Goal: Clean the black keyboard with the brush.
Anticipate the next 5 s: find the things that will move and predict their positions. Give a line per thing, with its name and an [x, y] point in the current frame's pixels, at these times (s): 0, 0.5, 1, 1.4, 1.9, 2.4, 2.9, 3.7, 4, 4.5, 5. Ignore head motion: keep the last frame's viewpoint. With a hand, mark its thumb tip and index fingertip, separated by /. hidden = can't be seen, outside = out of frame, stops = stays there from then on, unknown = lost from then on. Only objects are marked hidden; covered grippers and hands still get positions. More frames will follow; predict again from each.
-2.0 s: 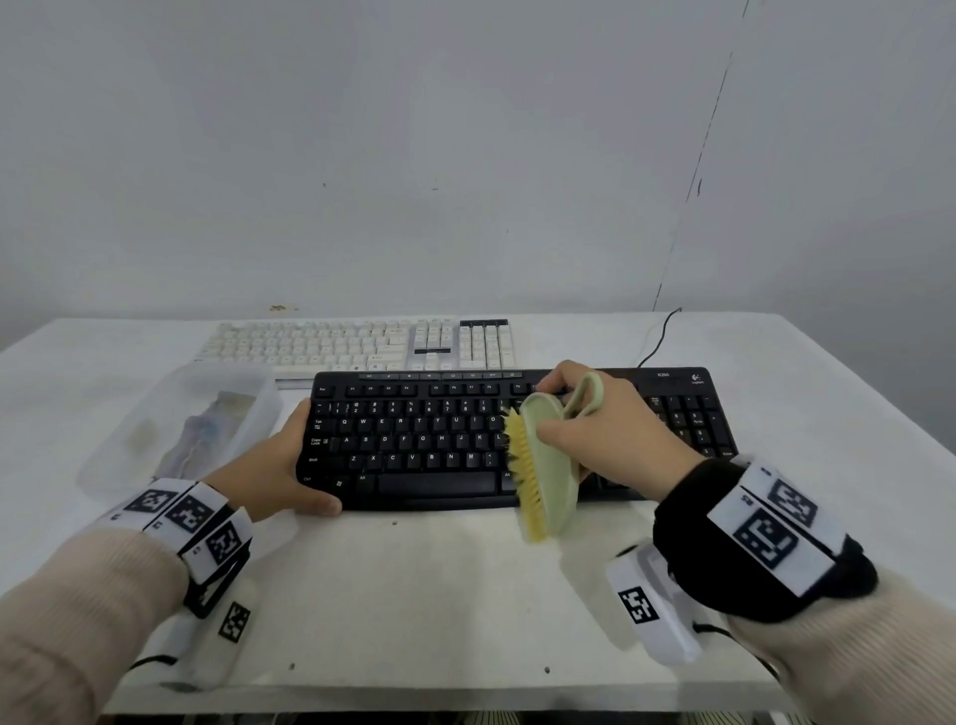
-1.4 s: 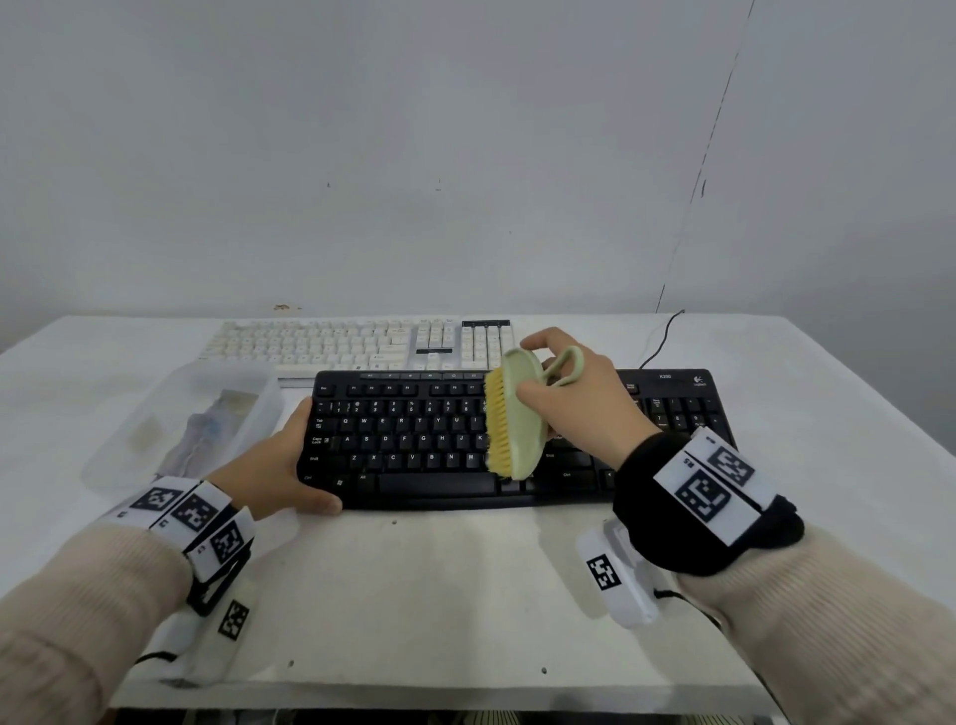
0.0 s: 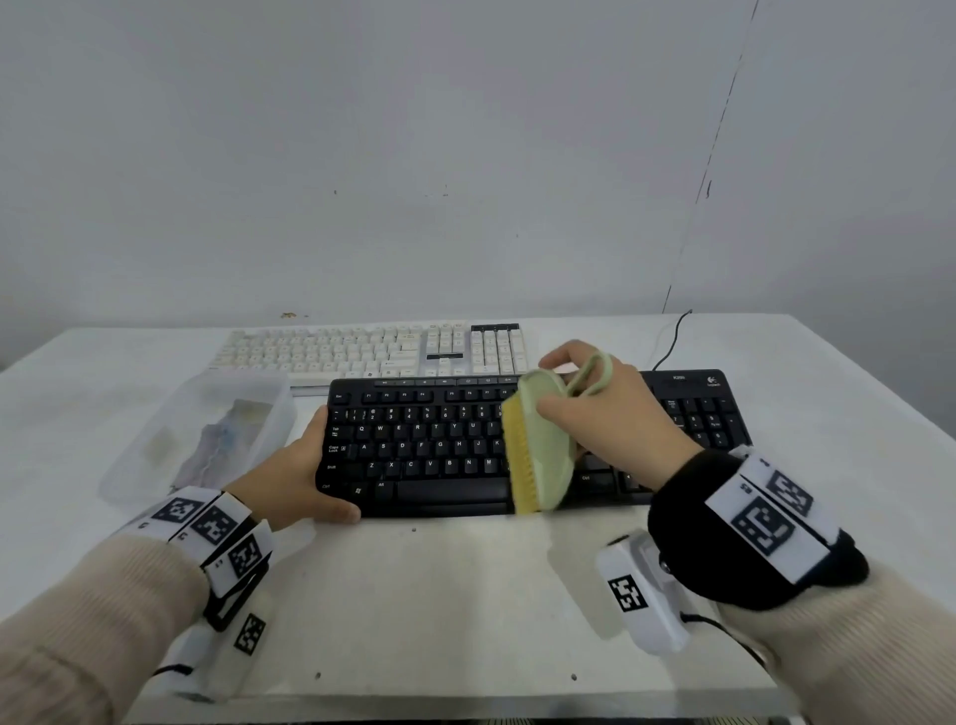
pale green brush with yellow bristles: [538, 441] [528, 473] [531, 457] [525, 457] [500, 405] [500, 409] [506, 415] [487, 450] [480, 404] [481, 409] [472, 423]
right hand: [543, 388]/[532, 368] [526, 417]/[521, 398] [529, 396]/[522, 380] [529, 421]/[519, 395] [507, 367]/[498, 337] [509, 373]/[500, 341] [512, 374]/[503, 347] [486, 402]/[483, 385] [487, 369]/[479, 338] [486, 370]/[477, 342] [483, 378]/[473, 352]

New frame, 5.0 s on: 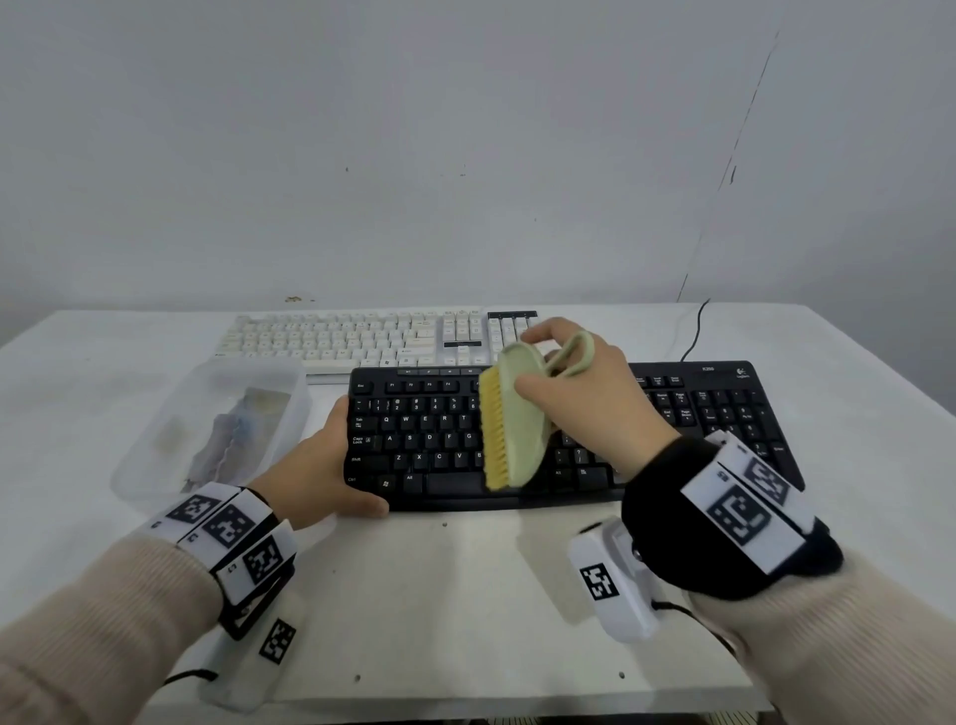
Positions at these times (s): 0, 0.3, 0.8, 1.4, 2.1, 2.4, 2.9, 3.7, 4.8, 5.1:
pale green brush with yellow bristles: [512, 416] [495, 411] [496, 425] [497, 431] [489, 415] [478, 386] [470, 404] [477, 455] [457, 453] [450, 387]
left hand: [387, 510]/[376, 400] [387, 510]/[378, 399] [386, 511]/[377, 397] [385, 511]/[379, 395] [375, 514]/[382, 396] [367, 513]/[381, 392] stops
right hand: [525, 368]/[513, 340] [499, 370]/[490, 344] [500, 385]/[491, 354] [502, 390]/[490, 359] [487, 369]/[482, 338] [489, 349]/[478, 311] [477, 358]/[470, 328] [466, 402]/[460, 378] [450, 407]/[447, 382] [455, 353]/[450, 322]

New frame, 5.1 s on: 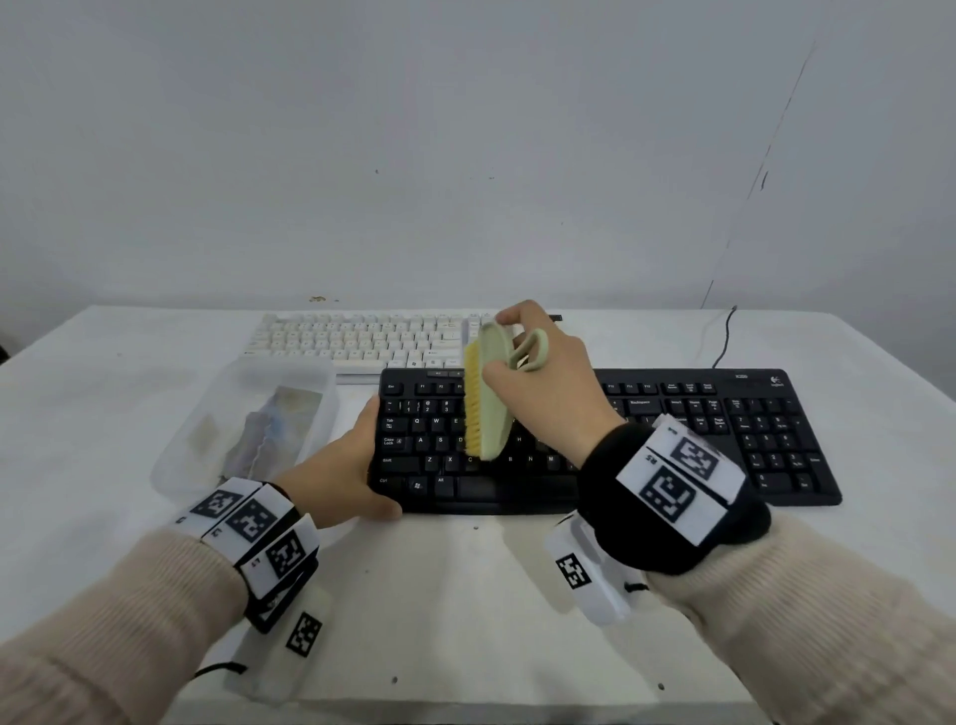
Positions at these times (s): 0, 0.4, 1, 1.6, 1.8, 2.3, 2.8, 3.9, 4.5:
pale green brush with yellow bristles: [488, 390] [493, 475] [476, 470] [476, 447] [471, 401] [468, 415] [460, 484] [457, 399] [446, 374]
right hand: [494, 357]/[489, 325] [487, 429]/[484, 404] [464, 421]/[463, 398] [466, 399]/[462, 375] [475, 363]/[468, 335] [471, 371]/[465, 343] [457, 442]/[455, 417] [463, 376]/[461, 339] [450, 355]/[452, 309]

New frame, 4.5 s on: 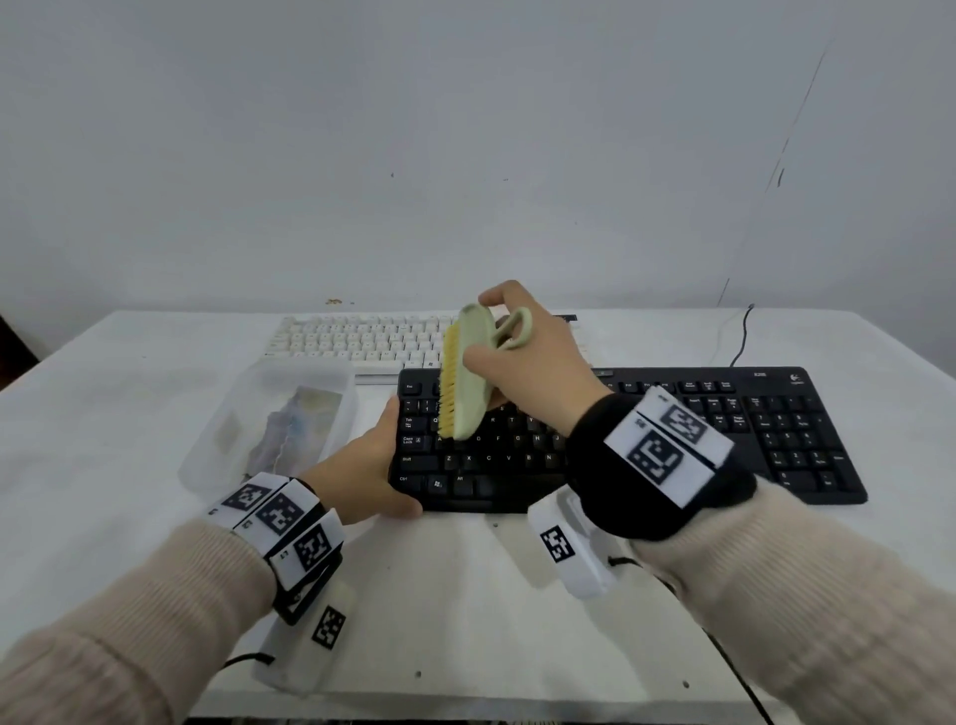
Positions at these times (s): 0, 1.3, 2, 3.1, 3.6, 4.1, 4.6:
pale green brush with yellow bristles: [466, 372] [457, 413] [450, 396] [444, 444] [445, 493] [507, 400] [490, 352]
right hand: [470, 353]/[471, 308] [454, 378]/[451, 348] [454, 372]/[447, 332] [439, 407]/[439, 375] [439, 458]/[432, 429] [496, 386]/[504, 371] [485, 326]/[499, 344]

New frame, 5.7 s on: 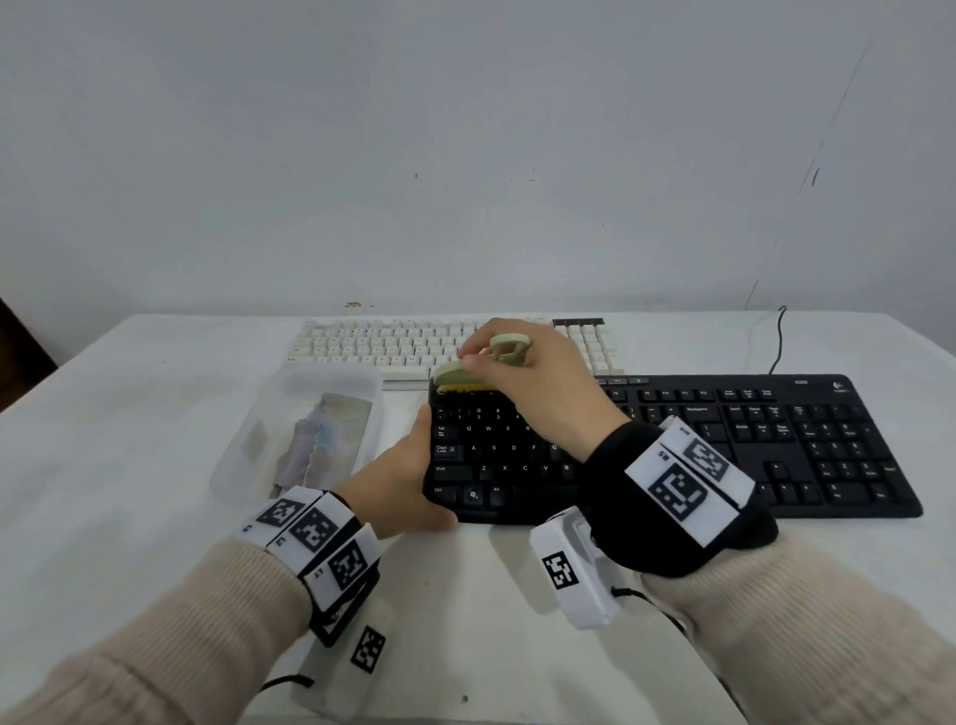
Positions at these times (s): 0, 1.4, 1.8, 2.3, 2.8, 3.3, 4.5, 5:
pale green brush with yellow bristles: [472, 372] [558, 371] [593, 372] [662, 352] [724, 347] [772, 343] [476, 387] [501, 389]
right hand: [460, 353]/[457, 359] [546, 338]/[543, 349] [591, 333]/[599, 351] [661, 320]/[676, 334] [725, 316]/[737, 334] [767, 315]/[774, 331] [469, 361]/[474, 380] [496, 360]/[501, 379]

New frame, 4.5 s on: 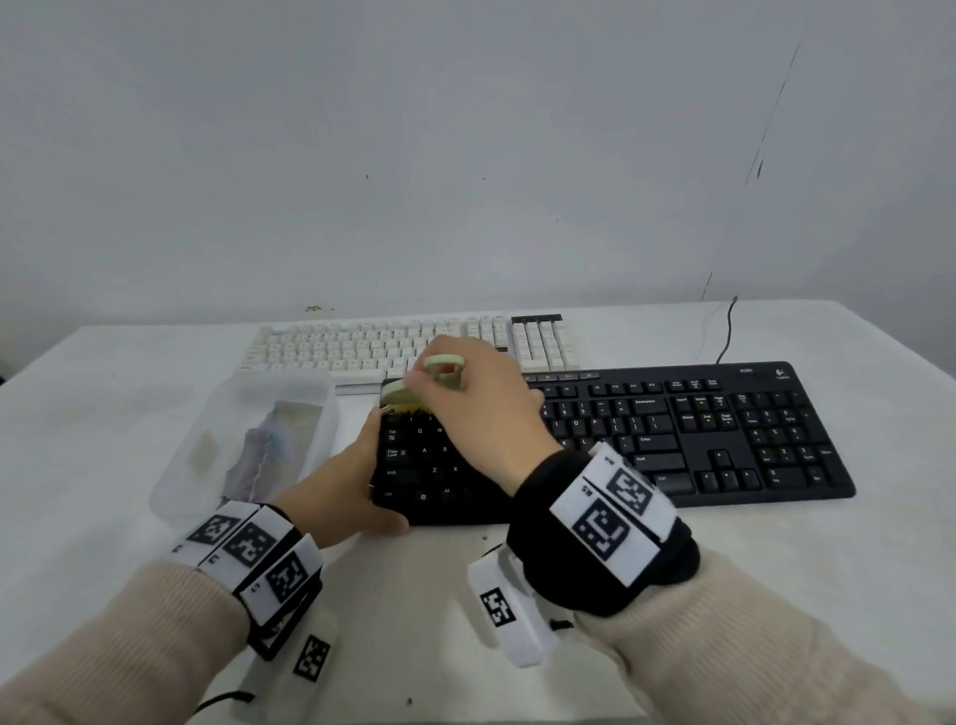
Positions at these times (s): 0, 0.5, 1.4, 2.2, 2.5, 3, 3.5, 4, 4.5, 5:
pale green brush with yellow bristles: [412, 392] [438, 392] [586, 377] [672, 383] [689, 377] [736, 373] [791, 358] [424, 402] [458, 404] [467, 395]
right hand: [404, 365]/[410, 384] [432, 364]/[438, 383] [592, 345]/[595, 363] [680, 355]/[696, 368] [701, 349]/[716, 365] [755, 347]/[771, 361] [796, 324]/[801, 336] [413, 370]/[425, 389] [456, 373]/[464, 397] [462, 361]/[474, 388]

